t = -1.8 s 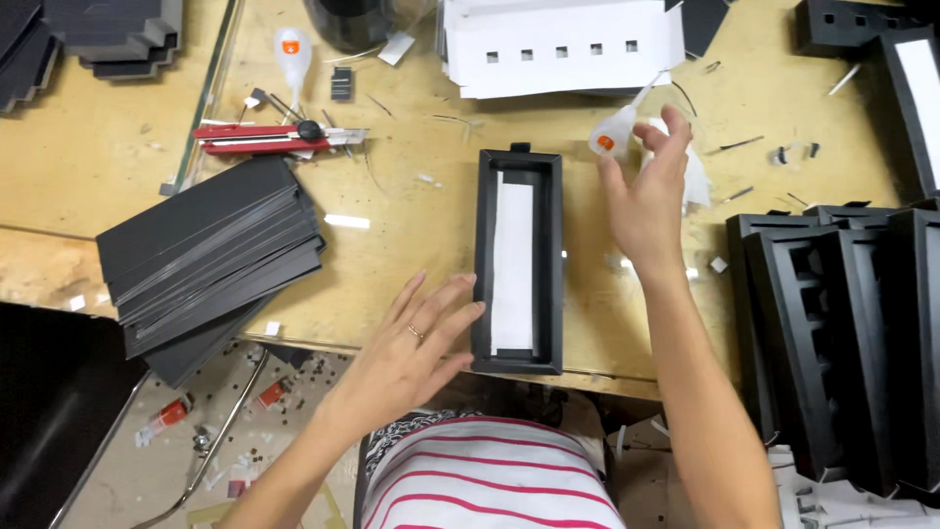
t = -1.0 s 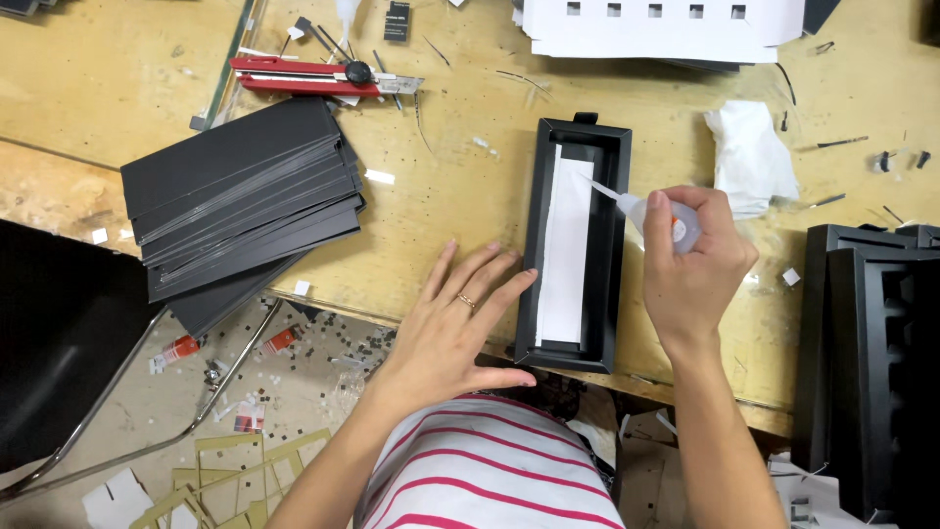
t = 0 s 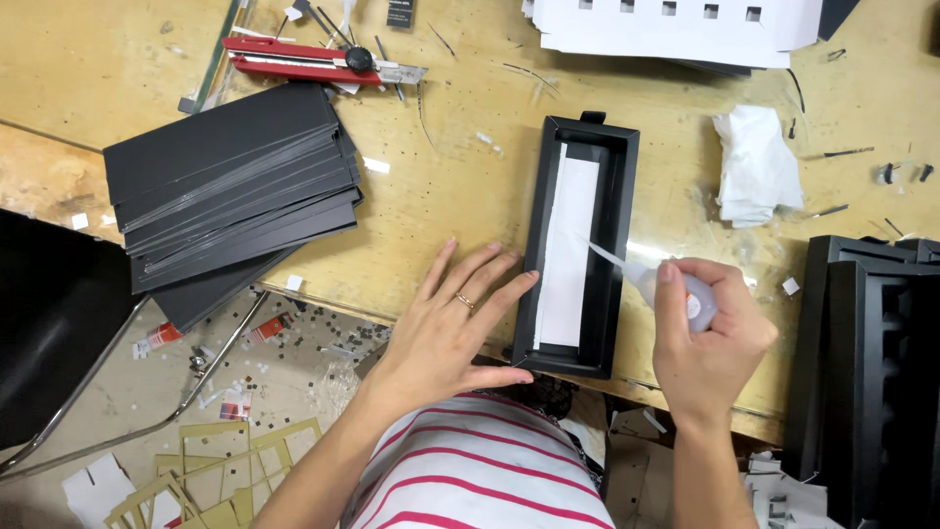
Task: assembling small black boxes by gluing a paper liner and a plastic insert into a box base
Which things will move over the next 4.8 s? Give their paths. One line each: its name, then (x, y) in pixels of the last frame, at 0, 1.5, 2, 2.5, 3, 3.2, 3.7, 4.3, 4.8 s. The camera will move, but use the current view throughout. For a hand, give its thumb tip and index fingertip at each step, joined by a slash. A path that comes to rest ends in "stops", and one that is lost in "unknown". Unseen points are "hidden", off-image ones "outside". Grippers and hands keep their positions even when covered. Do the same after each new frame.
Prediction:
small glue bottle with orange label: (676, 292) (724, 168) (708, 159) stops
black box base with white liner: (576, 247) (576, 247) (576, 247) (576, 247) (576, 247) (576, 247) (576, 247) (594, 226) (597, 227)
black insert with five square holes: outside outside outside outside (933, 131) (839, 159) (608, 259) (596, 256) (599, 227)
left hand: (537, 381)/(534, 275) (535, 375)/(533, 274) (537, 373)/(538, 274) (545, 363)/(537, 267) (521, 280)/(518, 202) (547, 108)/(560, 80) (574, 74)/(586, 74) (583, 100)/(586, 105) (588, 107)/(587, 116)
right hand: (671, 265)/(672, 268) (702, 173)/(727, 156) (918, 96)/outside outside unknown

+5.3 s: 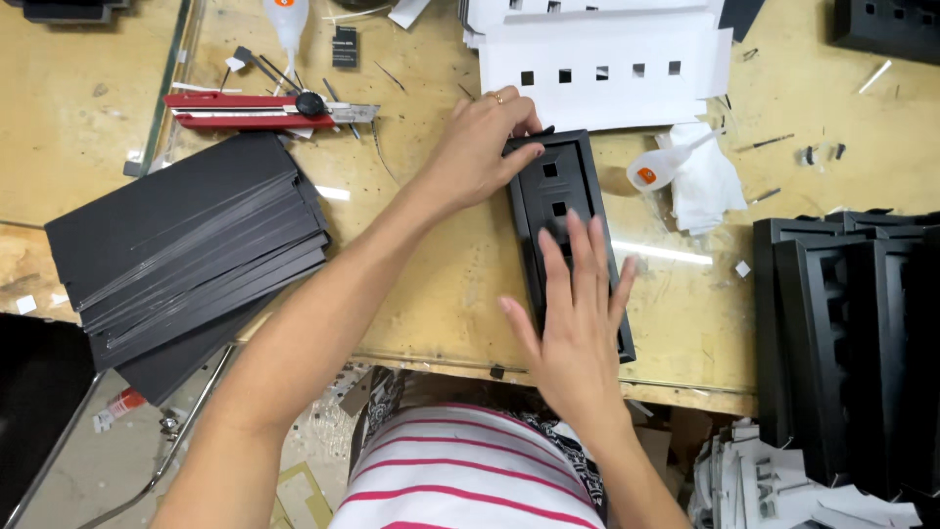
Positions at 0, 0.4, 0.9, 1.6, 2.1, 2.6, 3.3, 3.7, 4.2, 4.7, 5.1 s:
black box base with white liner: (570, 250) (575, 252) (572, 258) (568, 262) (567, 258) (568, 258) (566, 261) (566, 260) (568, 259) (575, 313) (567, 348)
black insert with five square holes: (568, 250) (573, 251) (573, 255) (570, 262) (568, 259) (569, 254) (568, 252) (569, 250) (571, 247) (576, 314) (568, 351)
left hand: (544, 148)/(538, 140) (541, 147)/(539, 138) (540, 288)/(540, 262) (553, 303)/(542, 241) (558, 308)/(540, 238) (556, 308)/(539, 236) (556, 308)/(539, 238) (554, 309)/(537, 237) (555, 309)/(538, 236) (552, 384)/(545, 328) (498, 385)/(505, 301)
right hand: (507, 299)/(542, 238) (541, 374)/(562, 351) (641, 372)/(642, 349) (615, 342)/(610, 316) (581, 323)/(573, 303) (587, 286)/(574, 265) (578, 246)/(565, 224) (563, 236)/(560, 230) (556, 195)/(550, 187) (556, 260)/(542, 256) (539, 327)/(551, 289)

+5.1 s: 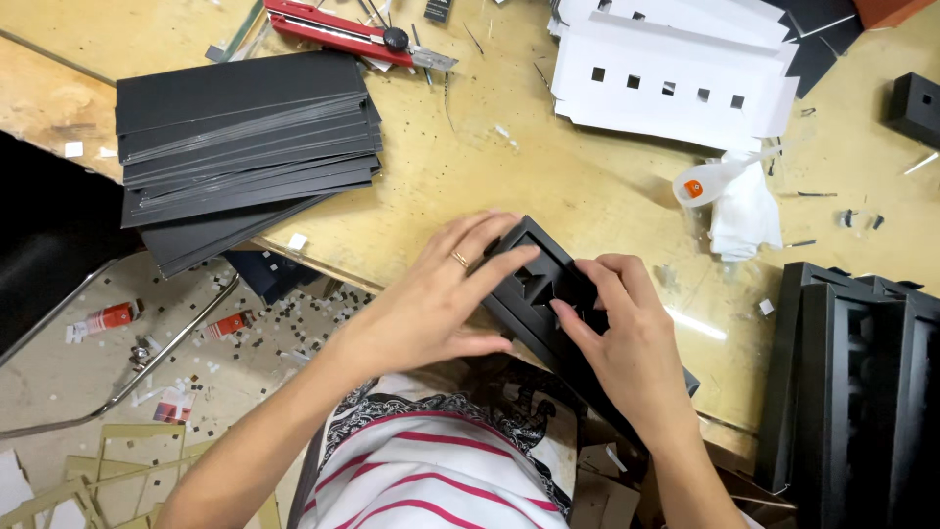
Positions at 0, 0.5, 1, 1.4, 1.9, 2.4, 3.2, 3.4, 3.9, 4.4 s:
black box base with white liner: (585, 326) (580, 342) (589, 336) (572, 303) (564, 280) (556, 254) (564, 255) (577, 271) (567, 288) (570, 301)
black insert with five square holes: (586, 326) (581, 341) (589, 335) (572, 302) (565, 279) (557, 251) (567, 255) (580, 271) (569, 285) (570, 298)
left hand: (506, 349)/(538, 259) (504, 346)/(544, 236) (517, 352)/(536, 242) (503, 362)/(484, 258) (498, 373)/(468, 269) (512, 374)/(499, 302) (552, 394)/(553, 346) (503, 302)/(490, 250) (529, 261)/(524, 195) (539, 265)/(531, 182)
right hand: (559, 304)/(579, 269) (567, 306)/(575, 277) (521, 354)/(551, 325) (499, 349)/(497, 316) (480, 333)/(495, 320) (525, 373)/(538, 338) (573, 356)/(607, 336) (582, 368)/(608, 357) (578, 296)/(609, 273) (580, 288)/(589, 262)

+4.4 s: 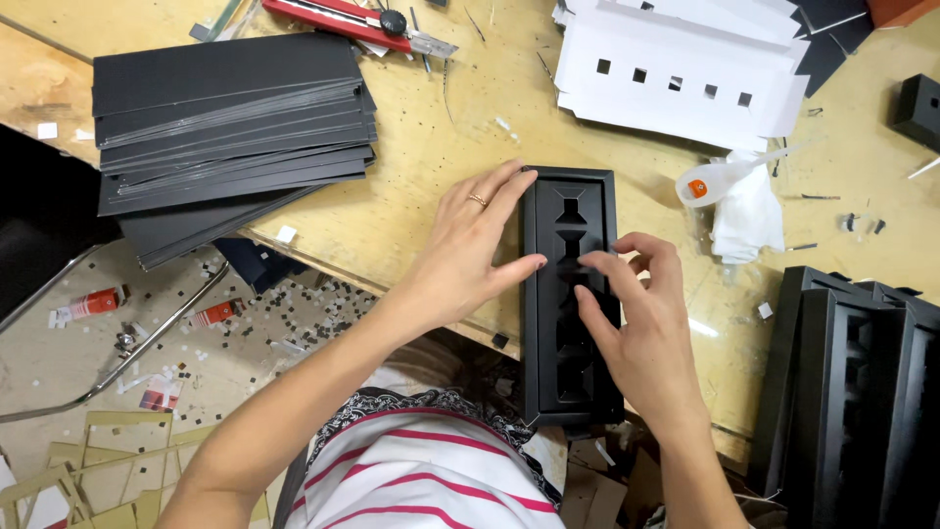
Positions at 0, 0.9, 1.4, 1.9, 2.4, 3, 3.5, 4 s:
black box base with white liner: (571, 297) (599, 312) (602, 330) (601, 330) (599, 334) (587, 290) (590, 273) (589, 274)
black insert with five square holes: (571, 294) (599, 312) (604, 328) (601, 328) (599, 333) (591, 288) (591, 271) (591, 271)
left hand: (540, 259)/(533, 173) (528, 330)/(492, 242) (518, 361)/(540, 243) (519, 363)/(538, 247) (520, 361)/(536, 251) (524, 365)/(494, 259) (538, 353)/(491, 262) (537, 353)/(490, 259)
right hand: (582, 284)/(592, 257) (562, 358)/(587, 325) (552, 369)/(567, 323) (575, 314)/(585, 271) (545, 303)/(558, 257) (512, 329)/(513, 307) (523, 326)/(517, 301) (526, 323)/(527, 323)

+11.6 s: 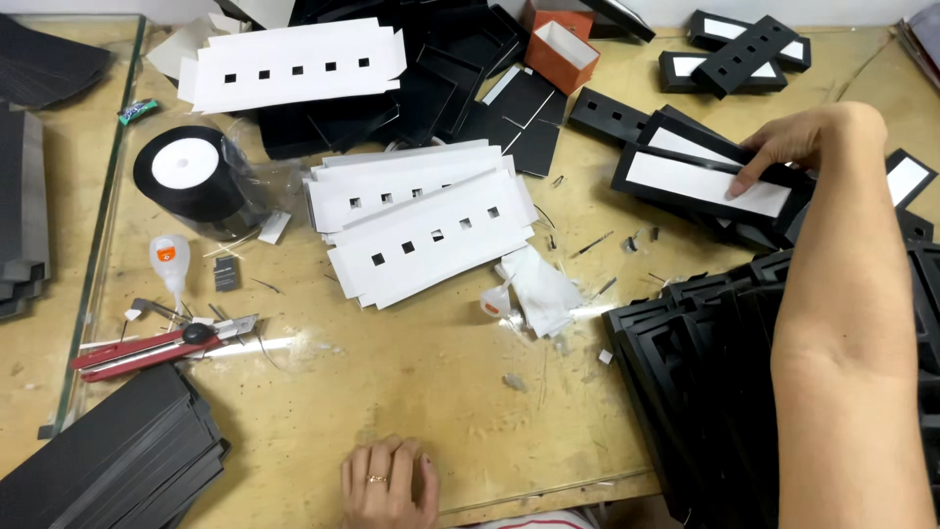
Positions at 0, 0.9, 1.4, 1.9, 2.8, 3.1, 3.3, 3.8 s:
black insert with five square holes: (617, 15) (602, 2) outside (699, 204) (630, 221) stops
right hand: (731, 196)/(749, 146) (599, 79)/(598, 36) (640, 61)/outside (760, 208)/(743, 167) outside/(574, 512) (547, 487)/(540, 441) (541, 475)/(538, 432) (546, 465)/(546, 433)

